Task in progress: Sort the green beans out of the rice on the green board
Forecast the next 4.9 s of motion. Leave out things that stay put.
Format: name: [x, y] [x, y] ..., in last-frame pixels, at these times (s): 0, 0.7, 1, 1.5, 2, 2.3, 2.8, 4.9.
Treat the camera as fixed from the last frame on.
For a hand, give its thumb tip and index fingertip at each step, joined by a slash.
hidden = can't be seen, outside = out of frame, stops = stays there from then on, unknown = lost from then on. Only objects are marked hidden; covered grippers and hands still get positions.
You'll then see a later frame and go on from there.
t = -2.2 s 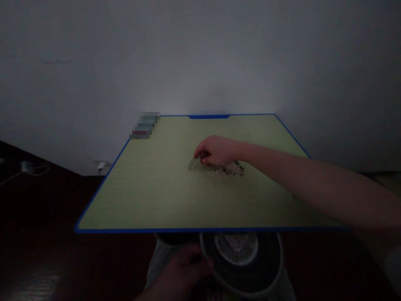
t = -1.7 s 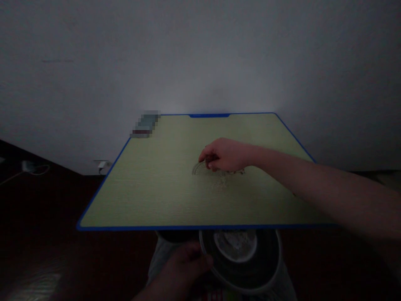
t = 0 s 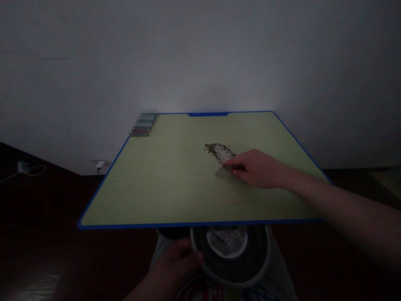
clear plastic protractor: [227, 172] [222, 196] [247, 191] [232, 207] [209, 212] [219, 211] [228, 219] [235, 162]
right hand: [235, 172]/[224, 168] [231, 189]/[215, 189] [251, 185]/[239, 183] [242, 203]/[227, 202] [217, 206]/[202, 205] [227, 206]/[211, 204] [238, 216]/[221, 217] [236, 163]/[224, 156]

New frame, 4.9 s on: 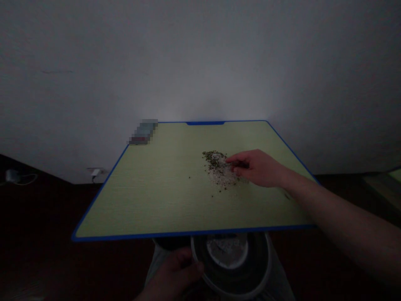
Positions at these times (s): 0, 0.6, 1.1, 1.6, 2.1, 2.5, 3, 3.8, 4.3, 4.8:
clear plastic protractor: [232, 169] [244, 183] [239, 192] [233, 184] [233, 189] [231, 212] [227, 199] [238, 225] [238, 236] [241, 202]
right hand: [233, 170]/[222, 163] [253, 183]/[240, 180] [248, 188]/[234, 186] [241, 182]/[228, 178] [241, 189]/[227, 186] [239, 207]/[223, 206] [237, 198]/[223, 194] [248, 219]/[231, 217] [247, 229]/[226, 225] [257, 206]/[240, 198]

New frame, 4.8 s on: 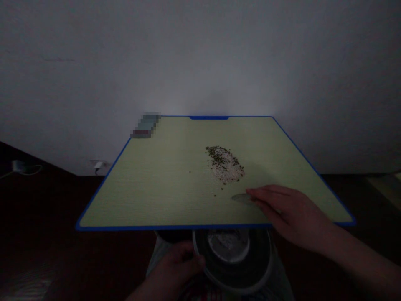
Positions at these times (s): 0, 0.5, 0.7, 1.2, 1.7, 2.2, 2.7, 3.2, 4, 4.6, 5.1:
clear plastic protractor: [244, 198] [229, 187] [225, 191] [225, 186] [231, 175] [229, 175] [229, 175] [218, 166] [225, 178] [232, 179] [211, 171]
right hand: [261, 203]/[243, 194] [243, 187]/[227, 183] [238, 190]/[223, 185] [238, 191]/[224, 183] [241, 177]/[229, 170] [241, 180]/[229, 174] [241, 179]/[229, 172] [225, 165]/[216, 161] [237, 175]/[223, 172] [245, 180]/[230, 175] [222, 172]/[209, 168]

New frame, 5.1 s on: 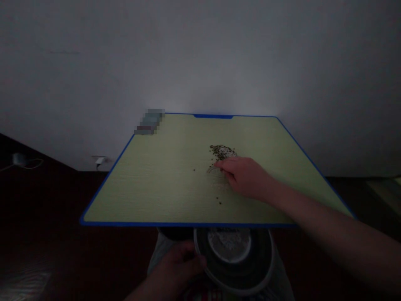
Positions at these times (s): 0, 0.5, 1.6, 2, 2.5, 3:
clear plastic protractor: [215, 170] [218, 187] [210, 204] [194, 213] [205, 195] [239, 218]
left hand: [208, 259]/[216, 246] [211, 260]/[219, 246] [210, 262]/[220, 252] [210, 264]/[218, 252] [208, 263]/[216, 251] [212, 266]/[220, 254]
right hand: [226, 171]/[213, 166] [230, 180]/[213, 182] [229, 207]/[211, 203] [212, 209]/[198, 215] [219, 188]/[206, 190] [249, 212]/[233, 219]

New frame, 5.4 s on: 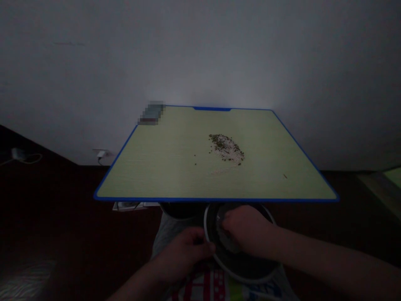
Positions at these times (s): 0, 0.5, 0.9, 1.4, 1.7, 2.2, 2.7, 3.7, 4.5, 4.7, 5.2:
clear plastic protractor: hidden hidden hidden [237, 149] [218, 158] [215, 172] [226, 191] [259, 165] [253, 161] stops
round metal bowl: [242, 239] [240, 240] [238, 237] [237, 234] [236, 234] [235, 232] [237, 230] [236, 227] stops
left hand: [219, 248]/[226, 245] [217, 246]/[224, 243] [217, 244]/[225, 238] [215, 243]/[224, 234] [213, 242]/[220, 232] [212, 239]/[219, 232] [215, 239]/[223, 229] [215, 234]/[220, 223] stops
right hand: [232, 231]/[230, 232] [227, 222]/[230, 224] [200, 157]/[199, 158] [242, 147]/[230, 147] [224, 155]/[214, 150] [218, 166]/[209, 165] [230, 186]/[219, 183] [269, 165]/[258, 163] [261, 161]/[252, 158] [264, 161]/[255, 158] [265, 161]/[256, 159]

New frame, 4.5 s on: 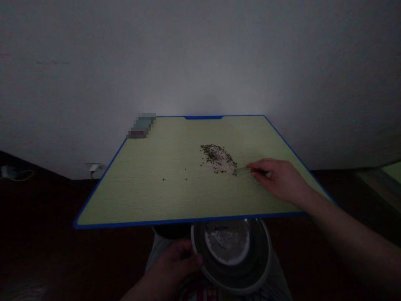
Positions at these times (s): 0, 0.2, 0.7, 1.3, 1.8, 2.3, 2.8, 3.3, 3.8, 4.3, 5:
clear plastic protractor: [247, 171] [249, 172] [249, 173] [244, 172] [246, 175] [243, 169] [230, 181] [230, 207] [237, 182] [236, 171] [218, 186]
right hand: [254, 172]/[245, 169] [258, 171]/[249, 168] [258, 172]/[249, 169] [253, 171]/[245, 168] [254, 174]/[246, 171] [250, 169]/[241, 165] [237, 177]/[227, 174] [235, 200]/[224, 199] [245, 183]/[236, 178] [244, 171]/[235, 167] [224, 182]/[214, 178]

